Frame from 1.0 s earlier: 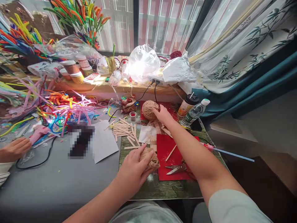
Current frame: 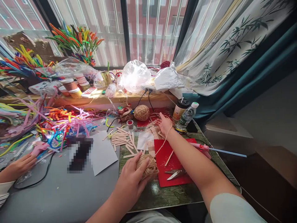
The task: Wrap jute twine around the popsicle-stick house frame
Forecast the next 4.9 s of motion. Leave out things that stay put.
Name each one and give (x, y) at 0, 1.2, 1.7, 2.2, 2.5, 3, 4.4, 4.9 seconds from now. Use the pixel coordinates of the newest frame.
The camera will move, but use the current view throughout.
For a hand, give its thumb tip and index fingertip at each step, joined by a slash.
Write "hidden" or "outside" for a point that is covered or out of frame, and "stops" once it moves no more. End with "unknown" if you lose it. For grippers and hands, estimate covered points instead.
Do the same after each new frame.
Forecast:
ball of jute twine: (142, 113) (142, 113) (142, 113) (142, 113) (139, 114) (148, 133) (146, 117) (150, 121)
loose strand of jute twine: (167, 131) (242, 81) (172, 152) (156, 123) (159, 98) (154, 112) (166, 45) (162, 25)

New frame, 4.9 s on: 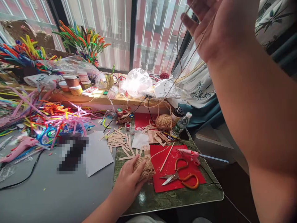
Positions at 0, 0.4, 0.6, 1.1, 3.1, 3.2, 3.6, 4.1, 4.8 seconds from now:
ball of jute twine: (164, 122) (163, 120) (163, 120) (162, 118) (143, 116) stops
twine-wrapped popsicle-stick house frame: (144, 168) (144, 169) (145, 167) (144, 167) (141, 168) (140, 168) (141, 169) (141, 166) (144, 161)
loose strand of jute twine: (188, 61) (164, 151) (164, 151) (164, 151) hidden (153, 131) (167, 121) (169, 149) (169, 150)
left hand: (142, 176)/(146, 161) (142, 176)/(145, 161) (142, 175)/(145, 161) (141, 176)/(145, 161) (136, 176)/(140, 162) (136, 177)/(140, 162) (137, 177)/(141, 161) (136, 174)/(140, 157) (141, 170)/(146, 152)
right hand: outside/(201, 3) (164, 124)/(165, 122) (162, 126)/(162, 116) (161, 124)/(160, 115) unknown

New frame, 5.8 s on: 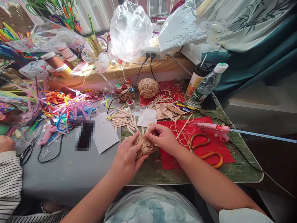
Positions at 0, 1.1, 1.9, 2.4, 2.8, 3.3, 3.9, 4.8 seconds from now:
twine-wrapped popsicle-stick house frame: (145, 146) (144, 145) (145, 145) (144, 147) (140, 150) (142, 147) (140, 151) (141, 151)
loose strand of jute twine: (180, 132) (183, 136) (184, 136) (184, 139) (180, 137) (178, 137) (178, 136) (181, 139)
left hand: (142, 154)/(142, 146) (142, 153)/(141, 145) (142, 153)/(141, 145) (142, 156)/(141, 146) (140, 157)/(138, 149) (142, 155)/(140, 148) (141, 159)/(138, 150) (138, 158)/(136, 149)
right hand: (144, 135)/(148, 135) (187, 130)/(187, 130) (194, 128)/(192, 129) (189, 135)/(190, 135) (185, 134)/(187, 131) (188, 127)/(186, 127) (184, 128)/(182, 125) (196, 127)/(193, 134)

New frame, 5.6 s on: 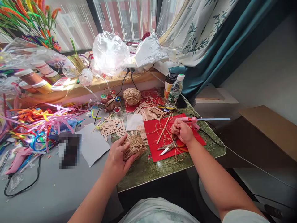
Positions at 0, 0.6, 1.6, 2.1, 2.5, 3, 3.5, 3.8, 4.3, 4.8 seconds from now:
right hand: (175, 121)/(178, 128) (169, 126)/(168, 126) (171, 124)/(170, 125) (172, 122)/(173, 126) (171, 124)/(170, 124) (172, 122)/(170, 124) (173, 123)/(172, 127) (171, 124)/(171, 126) (171, 124)/(169, 124) (172, 124)/(170, 126)

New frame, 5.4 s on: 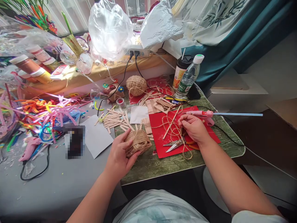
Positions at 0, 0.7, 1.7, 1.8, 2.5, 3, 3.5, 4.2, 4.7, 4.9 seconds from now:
twine-wrapped popsicle-stick house frame: (138, 142) (138, 142) (139, 143) (137, 143) (129, 151) (124, 149) (132, 147) (139, 142) (135, 142) (135, 143)
pink hot glue gun: (202, 115) (202, 115) (202, 115) (202, 115) (202, 115) (202, 115) (202, 115) (204, 116) (187, 129) (177, 136)
left hand: (136, 151)/(133, 142) (136, 151)/(133, 142) (137, 151)/(137, 142) (137, 151)/(137, 142) (131, 145)/(133, 146) (109, 138)/(119, 140) (138, 153)/(134, 134) stops
right hand: (180, 121)/(180, 120) (185, 116)/(187, 123) (161, 135)/(156, 127) (148, 143)/(140, 134) (134, 144)/(128, 142) (134, 144)/(130, 141) (140, 141)/(134, 137) (212, 121)/(220, 115) unknown

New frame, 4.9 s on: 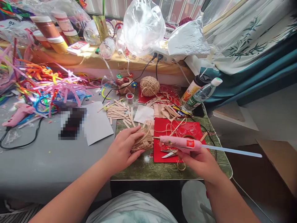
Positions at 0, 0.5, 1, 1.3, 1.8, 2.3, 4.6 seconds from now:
pink hot glue gun: (181, 145) (173, 147) (173, 145) (173, 145) (173, 145) (172, 142) (172, 146)
right hand: (178, 152)/(174, 146) (170, 151)/(165, 148) (169, 150)/(166, 151) (168, 150)/(164, 149) (167, 150)/(165, 153) (168, 146)/(162, 143) (169, 148)/(165, 147)

